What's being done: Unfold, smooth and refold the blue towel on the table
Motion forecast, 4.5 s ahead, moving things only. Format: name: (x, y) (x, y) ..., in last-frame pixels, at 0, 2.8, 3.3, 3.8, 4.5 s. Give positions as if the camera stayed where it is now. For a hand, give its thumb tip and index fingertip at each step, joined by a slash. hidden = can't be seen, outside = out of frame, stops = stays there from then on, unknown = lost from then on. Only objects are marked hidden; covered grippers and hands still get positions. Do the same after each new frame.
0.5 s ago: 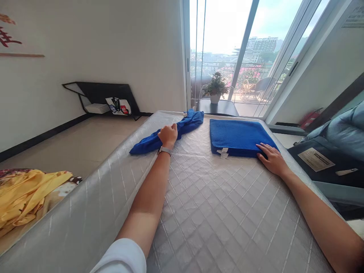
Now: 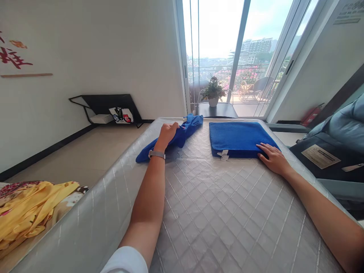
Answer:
crumpled blue towel: (191, 125) (175, 137) (173, 139) (172, 139) (171, 137)

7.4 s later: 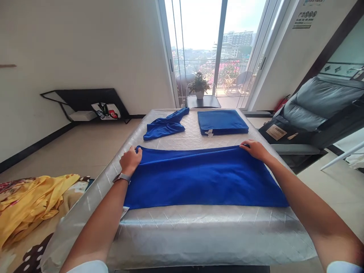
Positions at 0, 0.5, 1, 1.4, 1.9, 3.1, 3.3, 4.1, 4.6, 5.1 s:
blue towel with white tag: (199, 176) (195, 170) stops
left hand: (140, 148)/(137, 149) (141, 145)/(137, 147) (140, 146)/(138, 145) (189, 149)/(189, 145) (175, 149)/(174, 144) (148, 149)/(145, 145) (170, 151)/(169, 145) (181, 158)/(178, 149) unknown
right hand: (240, 144)/(241, 146) (236, 140)/(238, 141) (230, 142)/(229, 141) (195, 151)/(196, 144) (209, 150)/(209, 143) (244, 146)/(248, 141) (244, 146)/(248, 141) (227, 148)/(229, 141) (214, 163)/(219, 154) (253, 163)/(255, 153)

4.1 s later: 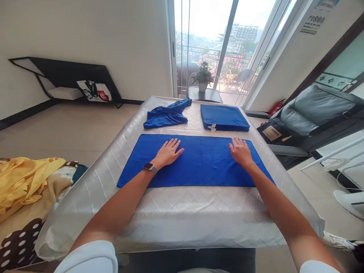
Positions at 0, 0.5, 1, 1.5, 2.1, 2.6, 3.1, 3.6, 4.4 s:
right hand: (230, 144)/(231, 138) (216, 158)/(220, 149) (252, 160)/(255, 151) (195, 145)/(199, 138) (231, 146)/(233, 140) (239, 145)/(243, 140) (240, 144)/(244, 140) (240, 144)/(245, 140) (210, 143)/(211, 136)

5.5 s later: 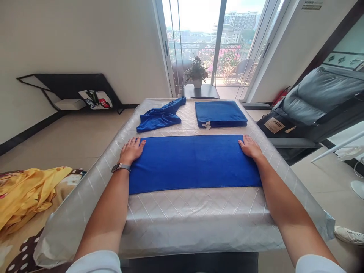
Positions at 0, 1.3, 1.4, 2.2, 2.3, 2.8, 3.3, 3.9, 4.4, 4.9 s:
left hand: (143, 141)/(138, 138) (144, 139)/(140, 136) (149, 139)/(145, 134) (197, 141)/(195, 136) (195, 142)/(193, 136) (149, 142)/(145, 137) (145, 141)/(141, 136) (196, 157)/(194, 147) (195, 157)/(193, 147) (138, 171)/(135, 160)
right hand: (239, 140)/(243, 136) (242, 140)/(245, 135) (241, 140)/(244, 135) (196, 144)/(196, 137) (197, 143)/(199, 136) (239, 140)/(243, 135) (243, 140)/(247, 136) (195, 157)/(195, 147) (195, 157)/(197, 147) (248, 160)/(252, 151)

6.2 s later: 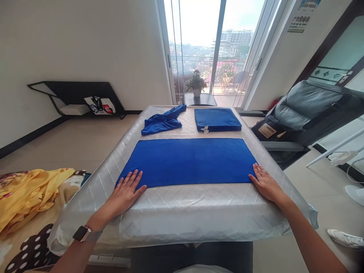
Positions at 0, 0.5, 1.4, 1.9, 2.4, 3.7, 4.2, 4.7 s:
left hand: (143, 188)/(141, 173) (132, 197)/(135, 181) (196, 166)/(194, 157) (176, 163)/(174, 154) (139, 168)/(132, 160) (163, 150)/(157, 145) (145, 150)/(136, 147) (145, 151)/(137, 147)
right hand: (250, 176)/(253, 165) (252, 177)/(254, 168) (195, 165)/(197, 155) (207, 162)/(212, 152) (243, 162)/(249, 155) (228, 149)/(232, 143) (238, 149)/(243, 144) (239, 149)/(242, 145)

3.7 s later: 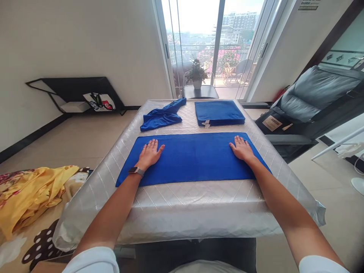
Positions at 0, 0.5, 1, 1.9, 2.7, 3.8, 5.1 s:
left hand: (163, 146)/(157, 141) (145, 147)/(135, 143) (145, 147)/(137, 143) (193, 137)/(190, 132) (193, 140)/(192, 134) (146, 139)/(140, 136) (172, 133)/(171, 127)
right hand: (230, 144)/(235, 137) (241, 144)/(246, 139) (242, 144)/(246, 139) (231, 146)/(230, 140) (193, 140)/(193, 135) (237, 136)/(243, 132) (238, 136)/(239, 131)

